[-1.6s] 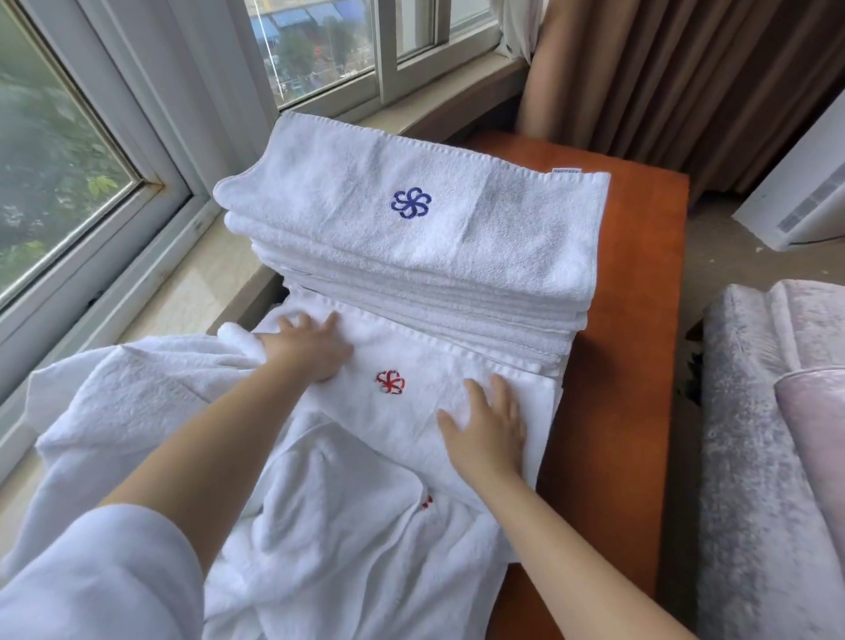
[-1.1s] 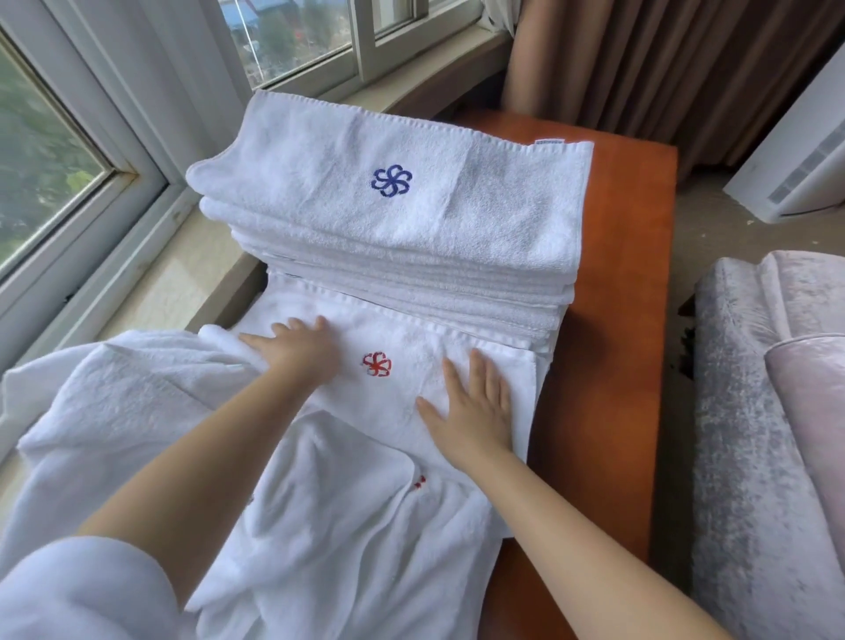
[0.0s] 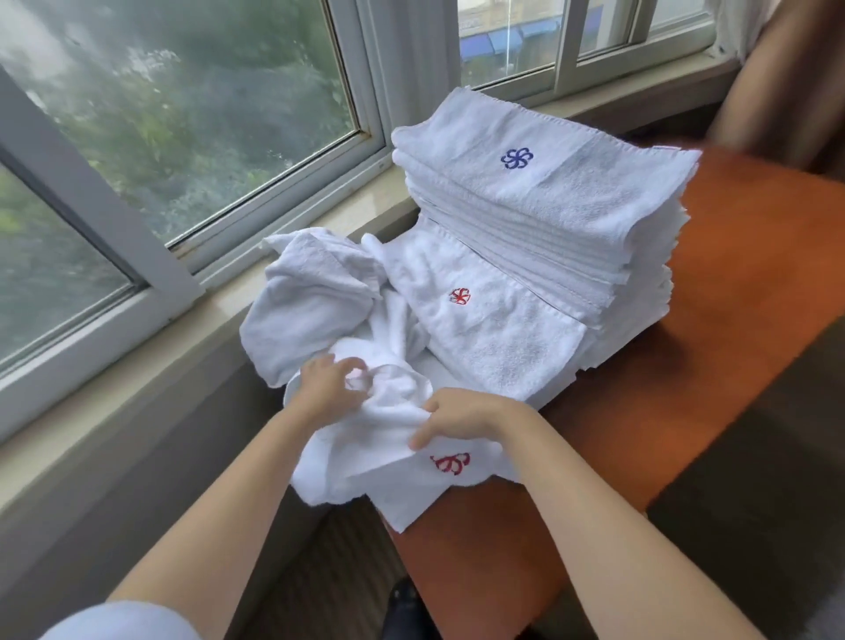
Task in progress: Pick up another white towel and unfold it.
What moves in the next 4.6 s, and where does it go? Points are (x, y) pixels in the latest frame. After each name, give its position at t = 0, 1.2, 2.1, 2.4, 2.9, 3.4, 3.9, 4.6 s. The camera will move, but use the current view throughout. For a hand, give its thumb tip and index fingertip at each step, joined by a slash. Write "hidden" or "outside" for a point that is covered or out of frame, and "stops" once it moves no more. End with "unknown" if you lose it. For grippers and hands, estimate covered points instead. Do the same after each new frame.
white towel with red flower: (429, 468) (429, 468) (429, 468) (414, 483) (342, 387) (368, 403) (304, 489) (459, 430)
white towel with blue flower: (370, 416) (407, 357) (502, 327) (501, 337) (516, 362) (502, 377) (374, 333) (365, 329)
crumpled white towel: (310, 297) (310, 297) (319, 300) (291, 340) (291, 340) (291, 340) hidden hidden
left hand: (365, 387)/(362, 369) (342, 379)/(368, 350) (363, 344)/(323, 288) (377, 514)/(388, 414) (303, 301)/(299, 264) (330, 385)/(333, 357) (273, 472)/(271, 468) (448, 498)/(443, 425)
right hand: (409, 446)/(437, 424) (388, 360)/(432, 332) (529, 316)/(503, 303) (518, 329)/(498, 316) (528, 358)/(524, 369) (500, 378)/(535, 385) (326, 364)/(329, 326) (498, 349)/(495, 346)

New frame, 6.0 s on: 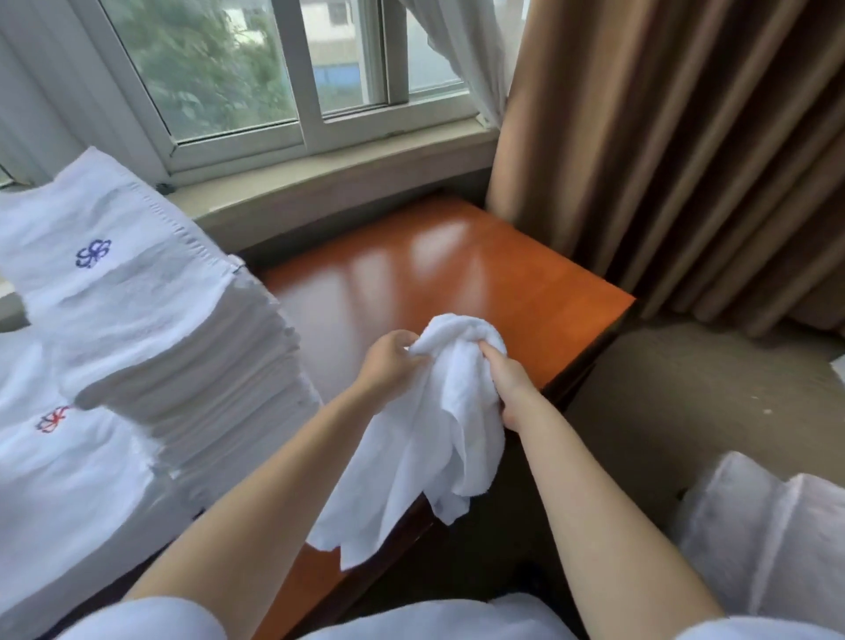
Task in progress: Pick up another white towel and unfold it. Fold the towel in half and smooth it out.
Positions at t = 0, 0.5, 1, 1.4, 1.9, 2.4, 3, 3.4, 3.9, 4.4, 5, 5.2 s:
white towel with red flower: (422, 422) (503, 309) (521, 263) (573, 240) (471, 250) (458, 254) (529, 258) (499, 275) (492, 239) (475, 211) (526, 261) (522, 269)
left hand: (425, 358)/(429, 357) (478, 257)/(480, 258) (485, 233)/(485, 238) (550, 236)/(528, 220) (469, 277)/(469, 281) (491, 302)/(488, 310) (558, 308)/(546, 338) (462, 322)/(459, 349) (431, 259)/(429, 268) (490, 290)/(474, 281) (560, 358)/(553, 364) (525, 343)/(519, 367)
right hand: (475, 339)/(473, 360) (508, 240)/(499, 266) (505, 222)/(500, 245) (534, 220)/(520, 228) (447, 242)/(415, 221) (497, 271)/(482, 284) (534, 240)/(523, 246) (468, 224)/(467, 235) (450, 192)/(449, 194) (474, 193)/(459, 194) (540, 225)/(534, 228) (524, 229)/(509, 228)

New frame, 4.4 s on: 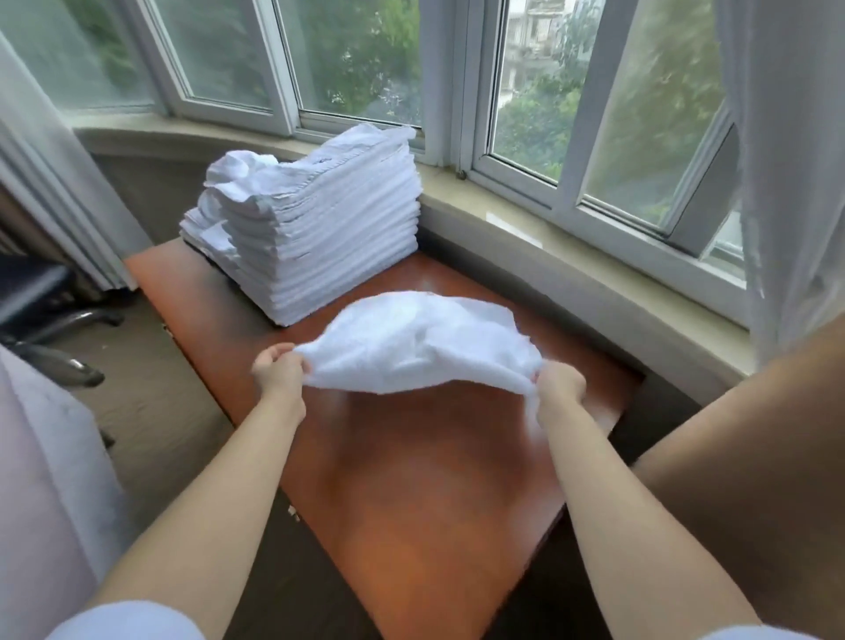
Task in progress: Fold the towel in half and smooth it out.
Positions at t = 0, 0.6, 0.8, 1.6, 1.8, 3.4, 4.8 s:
white towel with red flower: (420, 343) (441, 462) (433, 462) (427, 459) (427, 455) (435, 455) (376, 417)
left hand: (305, 369)/(304, 348) (306, 517)/(303, 510) (326, 469)/(306, 469) (350, 361)/(350, 365) (351, 362)/(352, 370) (355, 335)/(353, 346) (151, 325)/(173, 327)
right hand: (537, 374)/(537, 361) (582, 522)/(591, 524) (544, 482)/(561, 470) (502, 373)/(522, 361) (495, 368)/(510, 361) (556, 358)/(560, 367) (632, 319)/(617, 296)

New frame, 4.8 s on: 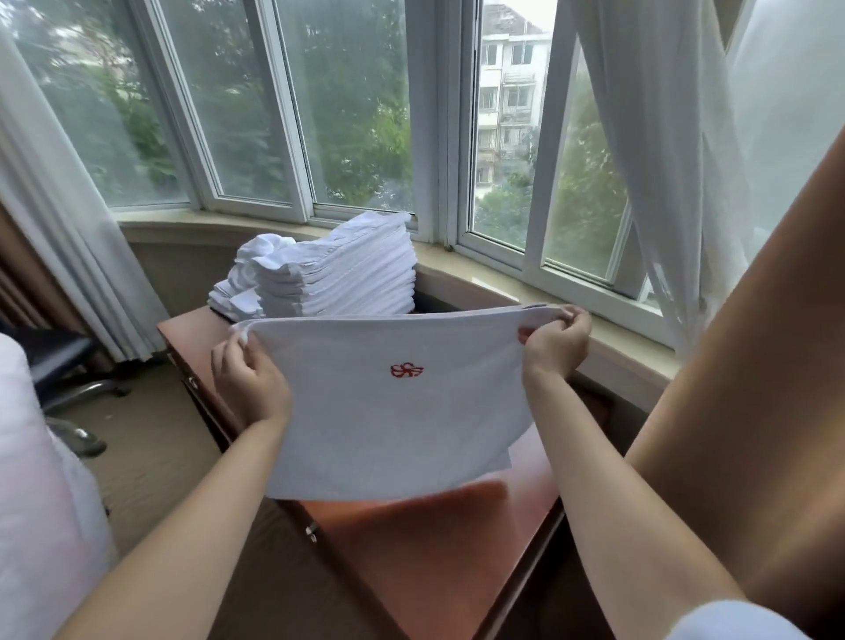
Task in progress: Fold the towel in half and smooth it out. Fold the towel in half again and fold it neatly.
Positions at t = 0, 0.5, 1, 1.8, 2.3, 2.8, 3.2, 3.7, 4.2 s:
white towel with red flower: (396, 402) (397, 372) (398, 388) (396, 445) (398, 442) (395, 444) (399, 435) (391, 437) (305, 417)
left hand: (242, 337)/(249, 343) (277, 295)/(285, 301) (276, 393)/(276, 387) (325, 426)/(300, 409) (311, 438)/(306, 435) (311, 416)/(311, 414) (319, 417)/(305, 412) (309, 422)/(292, 427) (256, 370)/(250, 374)
right hand: (571, 326)/(558, 311) (509, 295)/(502, 280) (520, 374)/(510, 365) (483, 414)/(494, 408) (494, 432)/(504, 428) (488, 418)/(503, 414) (494, 419)/(511, 416) (480, 405)/(488, 412) (344, 360)/(352, 366)

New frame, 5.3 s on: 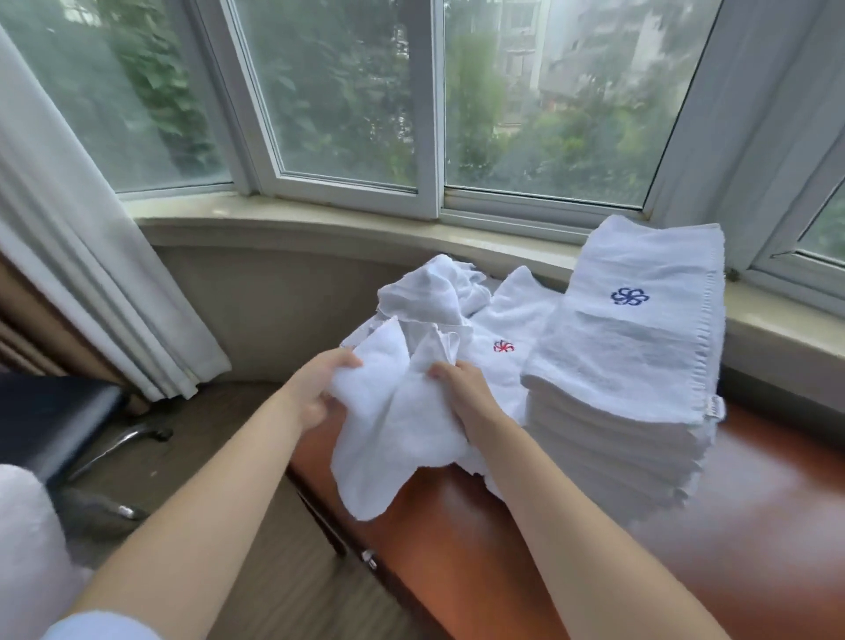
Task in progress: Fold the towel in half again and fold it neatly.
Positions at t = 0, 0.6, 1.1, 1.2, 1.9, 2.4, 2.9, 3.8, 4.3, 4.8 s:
white towel with red flower: (393, 416) (416, 345) (429, 307) (443, 294) (495, 353) (489, 360) (478, 359) (484, 353) stops
white towel with blue flower: (429, 293) (429, 293) (429, 293) (429, 293) (429, 293) (429, 293) (429, 293) (359, 308) (374, 397) (398, 536)
left hand: (365, 366)/(378, 361) (421, 290)/(427, 299) (452, 265)/(467, 270) (465, 257)/(490, 260) (514, 280)/(530, 261) (525, 298)/(545, 280) (511, 323)/(536, 321) (358, 276)/(377, 278) unknown
right hand: (428, 372)/(426, 375) (453, 300)/(454, 297) (486, 282)/(481, 284) (487, 273)/(480, 274) (503, 394)/(512, 425) (488, 403)/(495, 435) (472, 387)/(507, 391) (374, 331)/(406, 316) unknown

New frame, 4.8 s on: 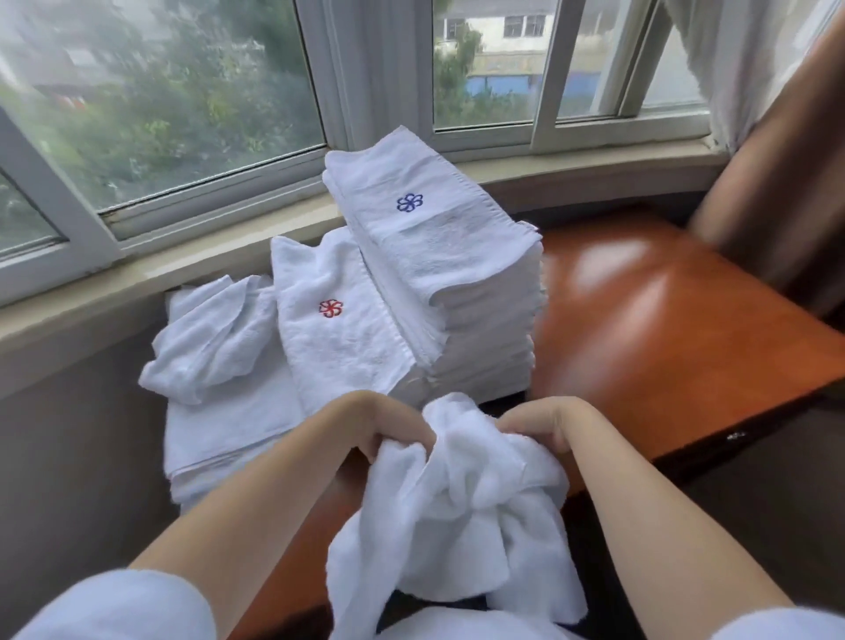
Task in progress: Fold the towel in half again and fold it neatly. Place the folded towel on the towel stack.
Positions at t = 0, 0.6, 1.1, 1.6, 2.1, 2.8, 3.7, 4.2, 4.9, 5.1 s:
white towel with blue flower: (456, 508) (634, 379) (742, 347) (743, 311) (772, 286) (728, 316) (607, 319) (679, 289) (650, 320) (646, 323)
left hand: (434, 462)/(428, 464) (633, 307)/(627, 315) (731, 283)/(722, 287) (740, 246)/(733, 254) (771, 234)/(732, 246) (750, 297)/(728, 301) (701, 330)/(678, 361) (755, 345)/(739, 368) (694, 337)/(693, 364) (690, 347)/(687, 363)
right hand: (489, 453)/(496, 467) (664, 332)/(648, 351) (778, 287)/(765, 312) (755, 255)/(754, 268) (798, 243)/(797, 249) (762, 281)/(736, 284) (646, 283)/(627, 287) (734, 222)/(724, 222) (654, 257)/(637, 251) (645, 257)/(630, 255)

